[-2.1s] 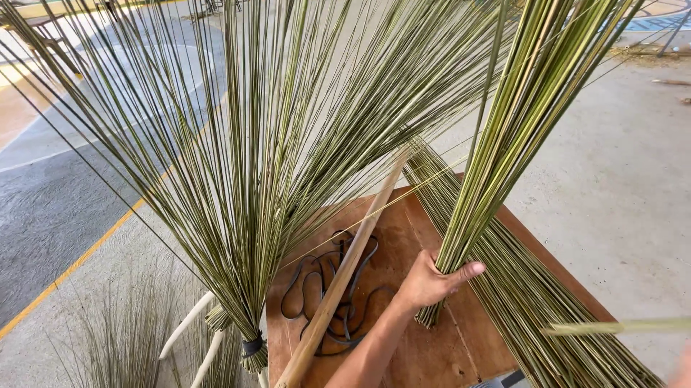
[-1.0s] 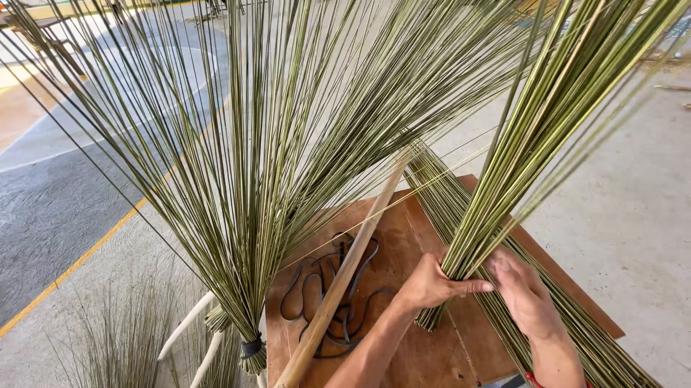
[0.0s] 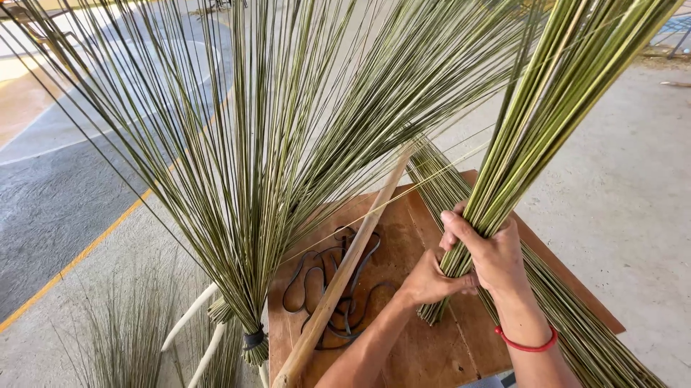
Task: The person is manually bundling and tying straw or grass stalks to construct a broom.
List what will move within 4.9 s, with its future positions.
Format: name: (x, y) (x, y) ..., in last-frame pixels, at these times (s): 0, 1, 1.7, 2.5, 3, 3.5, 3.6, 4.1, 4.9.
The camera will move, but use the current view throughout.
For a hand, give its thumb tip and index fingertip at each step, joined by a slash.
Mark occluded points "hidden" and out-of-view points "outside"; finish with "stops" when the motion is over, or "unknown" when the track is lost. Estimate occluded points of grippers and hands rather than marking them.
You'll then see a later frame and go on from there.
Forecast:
large untied bundle of green stalks: (524, 145) (512, 146) (517, 143) (516, 143) (514, 142) (518, 143) (519, 142) (502, 143) (502, 148)
few thin green stalks: hidden hidden hidden (549, 225) (574, 260) (605, 305) (590, 278) (577, 169) (556, 149)
left hand: (477, 286)/(471, 281) (481, 278)/(462, 288) (482, 278)/(463, 288) (481, 276)/(458, 288) (479, 275)/(458, 286) (483, 277)/(463, 287) (483, 276)/(465, 287) (478, 280)/(478, 268) (470, 279)/(464, 256)
right hand: (451, 224)/(451, 220) (518, 286)/(528, 284) (520, 284)/(530, 288) (597, 286)/(608, 298) unknown

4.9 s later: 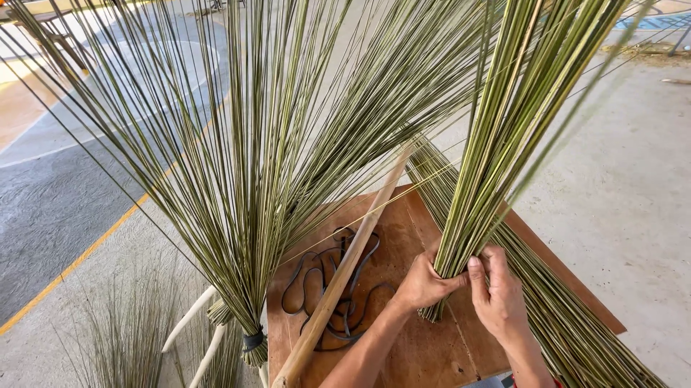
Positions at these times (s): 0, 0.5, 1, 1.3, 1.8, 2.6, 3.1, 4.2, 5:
large untied bundle of green stalks: (499, 145) (495, 146) (498, 146) (501, 144) (499, 146) (481, 142) stops
left hand: (468, 277)/(462, 254) (466, 275)/(464, 269) (470, 291)/(461, 265) (470, 287)/(462, 280) (466, 295)/(463, 259) (473, 275)/(456, 284) stops
right hand: (473, 264)/(469, 257) (464, 260)/(459, 232) (435, 233)/(434, 231) (436, 235)/(435, 232) (432, 243)/(433, 238) (503, 250)/(502, 250) (507, 286)/(516, 287) (552, 256)/(557, 257) (548, 257)/(552, 255)

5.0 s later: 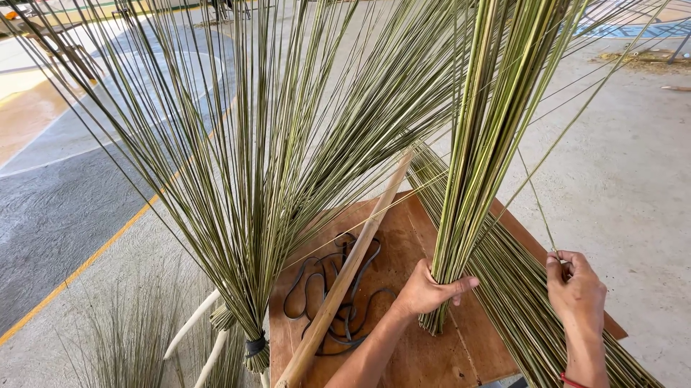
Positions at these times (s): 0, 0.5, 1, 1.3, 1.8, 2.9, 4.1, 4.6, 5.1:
few thin green stalks: (537, 200) (537, 201) (538, 201) (537, 201) (534, 204) (533, 213) (579, 213) (589, 248) (602, 297)
right hand: (551, 264)/(555, 261) (551, 264)/(554, 264) (551, 265)/(555, 264) (551, 265)/(553, 264) (548, 265)/(551, 264) (502, 288)/(517, 296) (590, 276)/(578, 278) unknown

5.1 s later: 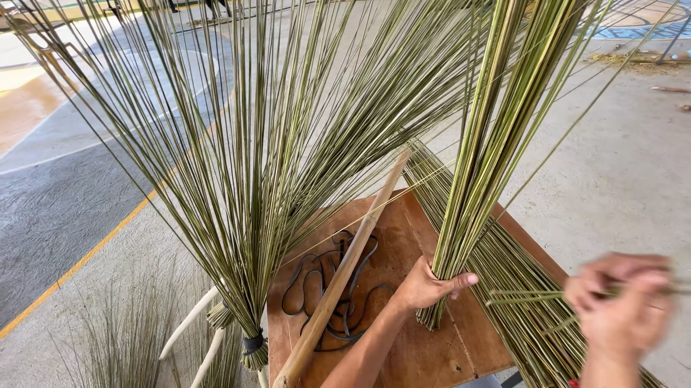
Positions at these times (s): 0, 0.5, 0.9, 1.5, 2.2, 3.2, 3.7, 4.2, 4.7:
large untied bundle of green stalks: (490, 145) (481, 144) (476, 144) (497, 143) (492, 143) (502, 146) (506, 147) (501, 146) (498, 148)
few thin green stalks: (594, 291) (552, 160) (543, 160) hidden hidden hidden hidden hidden hidden
left hand: (473, 277)/(458, 285) (469, 280)/(454, 283) (469, 279)/(463, 276) (461, 280)/(458, 271) (462, 280)/(457, 279) (471, 295)/(465, 280) (479, 285)/(469, 285) stops
right hand: (665, 280)/(622, 279) (501, 248)/(481, 246) (480, 248)/(474, 249) (458, 245)/(457, 220) (445, 241)/(448, 226) (438, 241)/(440, 236) (458, 244)/(454, 238) (505, 289)/(516, 286) (510, 282)/(527, 274)

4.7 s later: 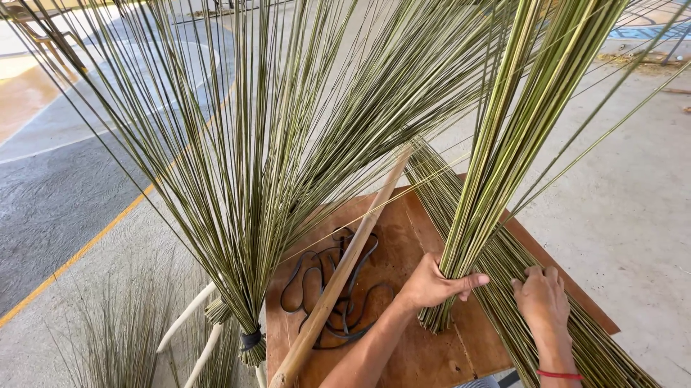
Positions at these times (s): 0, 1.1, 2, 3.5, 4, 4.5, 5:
large untied bundle of green stalks: (507, 145) (514, 139) (513, 138) (514, 134) (518, 135) (503, 132) (496, 133)
few thin green stalks: hidden hidden hidden hidden (640, 331) (580, 153) (547, 149)
left hand: (484, 280)/(470, 286) (483, 278)/(470, 284) (483, 278)/(470, 282) (483, 277)/(469, 281) (487, 278)/(473, 281) (480, 279)/(472, 275) (473, 277)/(468, 255)

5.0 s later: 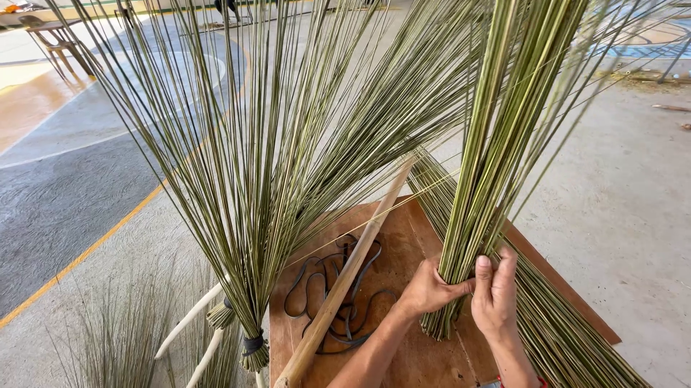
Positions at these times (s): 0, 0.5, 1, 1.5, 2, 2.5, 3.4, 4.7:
large untied bundle of green stalks: (497, 145) (519, 147) (550, 155) (557, 148) (562, 148) (514, 151) (503, 150) (503, 155)
left hand: (474, 286)/(469, 264) (483, 292)/(475, 280) (488, 309)/(478, 294) (487, 307)/(479, 297) (487, 308)/(476, 303) (486, 292)/(475, 292) (487, 286)/(476, 288) (485, 285)/(476, 286)
right hand: (485, 261)/(482, 247) (461, 231)/(456, 218) (472, 232)/(473, 222) (473, 239)/(473, 230) (468, 241)/(469, 235) (492, 246)/(472, 223) (508, 289)/(519, 287) (505, 291)/(517, 292)

